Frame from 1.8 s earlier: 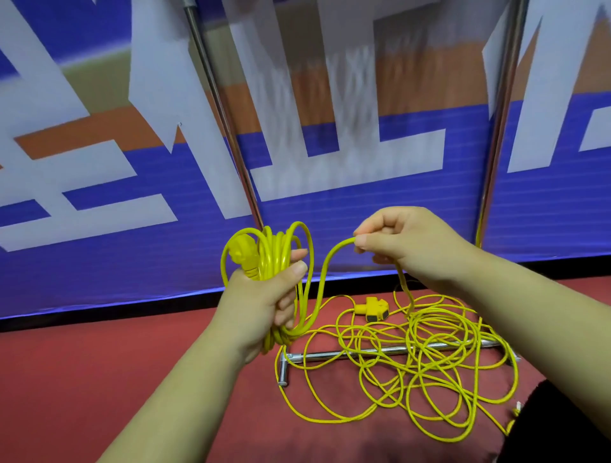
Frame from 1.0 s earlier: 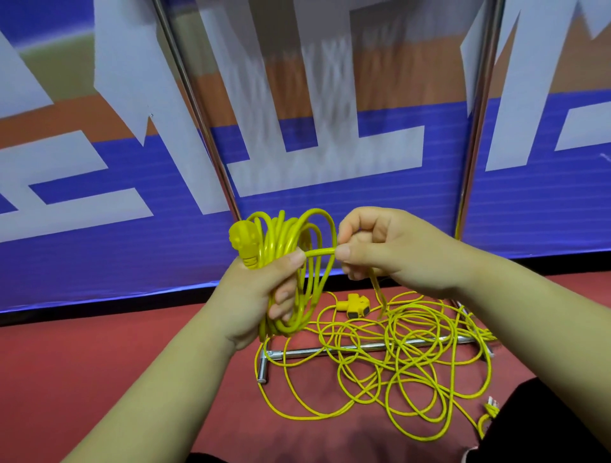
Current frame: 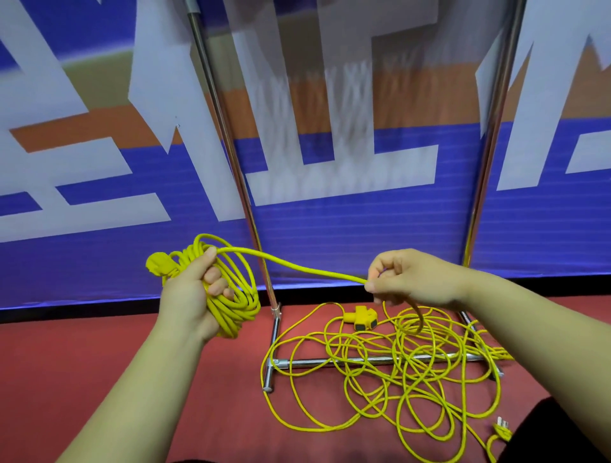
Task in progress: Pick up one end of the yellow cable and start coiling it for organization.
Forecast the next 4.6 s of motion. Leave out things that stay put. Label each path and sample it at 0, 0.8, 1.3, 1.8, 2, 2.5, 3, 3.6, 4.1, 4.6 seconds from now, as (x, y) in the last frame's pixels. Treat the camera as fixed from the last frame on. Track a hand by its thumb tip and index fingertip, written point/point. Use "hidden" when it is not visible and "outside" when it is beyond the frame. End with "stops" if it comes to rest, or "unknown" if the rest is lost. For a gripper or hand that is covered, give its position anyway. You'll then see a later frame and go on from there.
yellow extension cable: (227, 291) (238, 291) (316, 302) (319, 306) (315, 305) (276, 277) (232, 282) (288, 304) (321, 281) (280, 261)
left hand: (216, 248)/(209, 263) (230, 246)/(238, 247) (306, 252)/(334, 277) (289, 245)/(343, 283) (298, 245)/(341, 283) (273, 245)/(280, 239) (215, 242)/(220, 236) (290, 265)/(305, 271) (346, 283)/(328, 304) (269, 232)/(266, 248)
right hand: (365, 290)/(372, 289) (388, 276)/(386, 279) (388, 209)/(386, 216) (348, 235)/(337, 239) (336, 290)/(316, 289) (325, 302)/(297, 283) (341, 320)/(351, 328) (335, 259)/(344, 266) (346, 252)/(350, 250) (376, 274)/(363, 270)

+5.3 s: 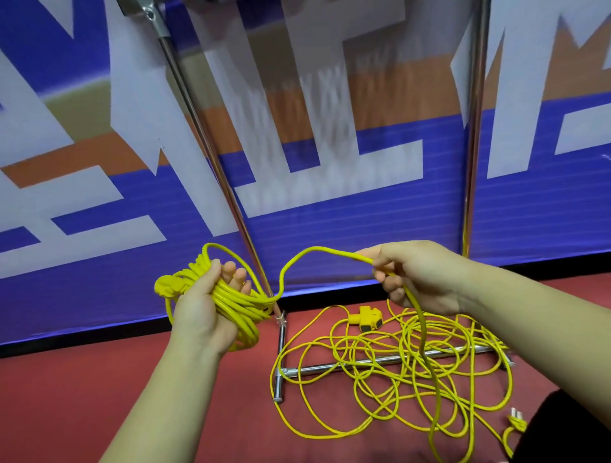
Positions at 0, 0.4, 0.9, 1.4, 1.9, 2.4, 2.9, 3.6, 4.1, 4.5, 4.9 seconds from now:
yellow extension cable: (234, 301) (245, 294) (290, 300) (312, 317) (315, 302) (299, 292) (275, 288) (262, 293) (296, 290) (316, 266) (262, 282)
left hand: (220, 259)/(227, 264) (227, 251)/(241, 243) (276, 261)/(316, 280) (301, 268)/(348, 306) (290, 250)/(341, 287) (269, 246)/(327, 260) (262, 249)/(278, 256) (242, 242)/(255, 242) (325, 285)/(326, 287) (317, 255)/(312, 268) (253, 246)/(253, 252)
right hand: (369, 261)/(351, 258) (366, 278)/(357, 280) (360, 253)/(356, 260) (351, 247)/(354, 240) (323, 265)/(321, 247) (312, 269)/(308, 249) (317, 312)/(330, 287) (328, 343)/(362, 364) (349, 255)/(353, 248) (364, 253)/(370, 241) (396, 274)/(399, 268)

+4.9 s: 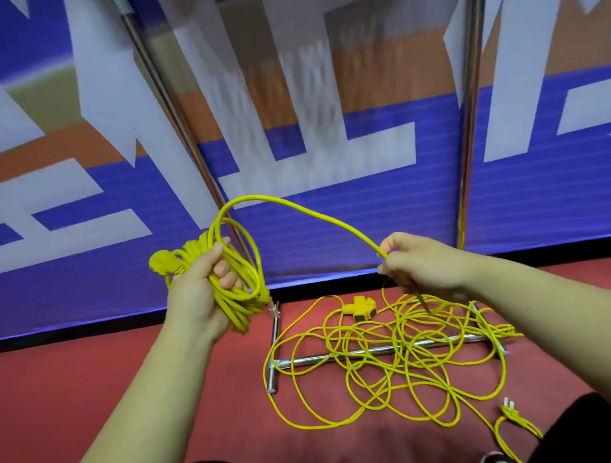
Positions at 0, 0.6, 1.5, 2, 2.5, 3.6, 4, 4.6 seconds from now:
yellow extension cable: (237, 282) (235, 283) (263, 324) (255, 322) (233, 304) (237, 312) (265, 296) (214, 307)
left hand: (226, 243)/(226, 249) (220, 247)/(229, 242) (242, 270)/(294, 296) (229, 262)/(280, 290) (230, 258)/(239, 259) (249, 283)/(263, 274) (263, 273)/(269, 285) (206, 260)/(208, 267)
right hand: (381, 268)/(385, 262) (374, 266)/(377, 273) (323, 233)/(320, 241) (284, 283)/(272, 287) (278, 318)/(245, 295) (291, 266)/(289, 271) (305, 268)/(305, 261) (349, 270)/(354, 272)

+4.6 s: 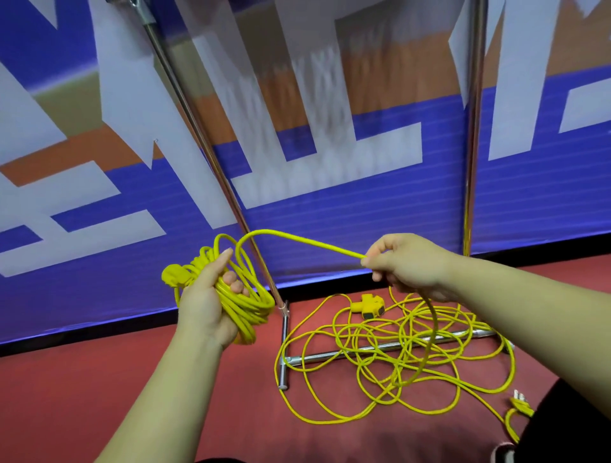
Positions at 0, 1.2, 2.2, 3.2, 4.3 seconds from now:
yellow extension cable: (237, 296) (298, 309) (240, 273) (300, 318) (241, 304)
left hand: (229, 252)/(231, 259) (285, 253)/(325, 279) (208, 228)/(235, 227) (322, 301)/(334, 292) (237, 268)/(230, 277)
right hand: (363, 262)/(368, 264) (315, 275)/(311, 255) (310, 314)/(316, 303) (336, 253)/(347, 242) (383, 271)/(385, 258)

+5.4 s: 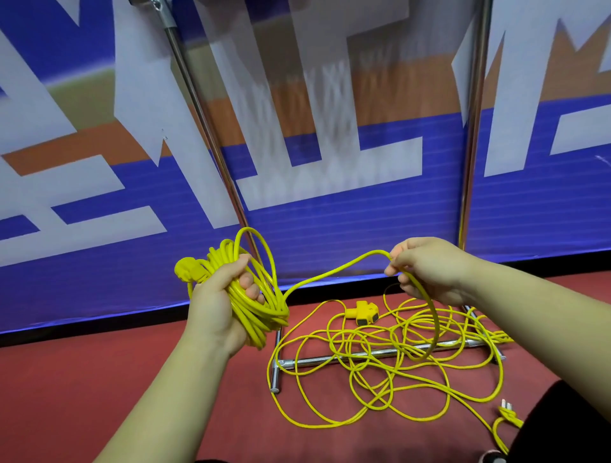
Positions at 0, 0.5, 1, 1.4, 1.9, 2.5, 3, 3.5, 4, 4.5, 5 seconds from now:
yellow extension cable: (248, 296) (285, 291) (319, 317) (320, 322) (316, 321) (307, 317) (303, 314) (269, 285) (256, 289) (284, 298) (315, 306)
left hand: (250, 256)/(250, 259) (288, 274)/(294, 270) (324, 303)/(334, 301) (325, 305)/(338, 306) (319, 281)/(342, 309) (297, 259)/(336, 288) (302, 259)/(316, 275) (262, 253)/(267, 250) (242, 251)/(248, 246) (282, 279)/(297, 262) (323, 281)/(333, 275)
right hand: (395, 262)/(390, 259) (390, 266)/(388, 270) (374, 233)/(370, 236) (367, 247)/(356, 244) (365, 245)/(356, 251) (350, 261)/(342, 261) (324, 287)/(313, 282) (326, 324)/(336, 313) (342, 285)/(369, 295) (358, 256)/(375, 268) (360, 257)/(345, 254)

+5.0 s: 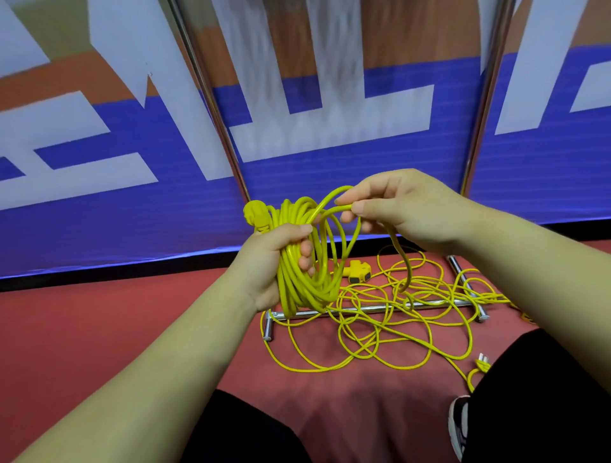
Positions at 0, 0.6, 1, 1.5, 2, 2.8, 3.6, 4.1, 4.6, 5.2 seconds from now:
yellow extension cable: (305, 256) (334, 273) (336, 272) (283, 220) (225, 235) (211, 257) (308, 261) (277, 248) (241, 228) (280, 250)
left hand: (315, 231)/(325, 225) (333, 252)/(361, 243) (336, 250)/(350, 248) (262, 196)/(265, 196) (202, 201)/(205, 205) (208, 219)/(208, 219) (268, 197)/(323, 232) (266, 196)/(279, 208) (216, 179)/(226, 176) (285, 228)/(297, 213)
right hand: (355, 207)/(339, 204) (356, 199)/(354, 190) (353, 200)/(349, 192) (358, 238)/(361, 223) (369, 279)/(366, 269) (388, 210)/(383, 213) (352, 188)/(332, 175) (334, 272)/(318, 269) (361, 288)/(376, 294) (332, 213)/(331, 219)

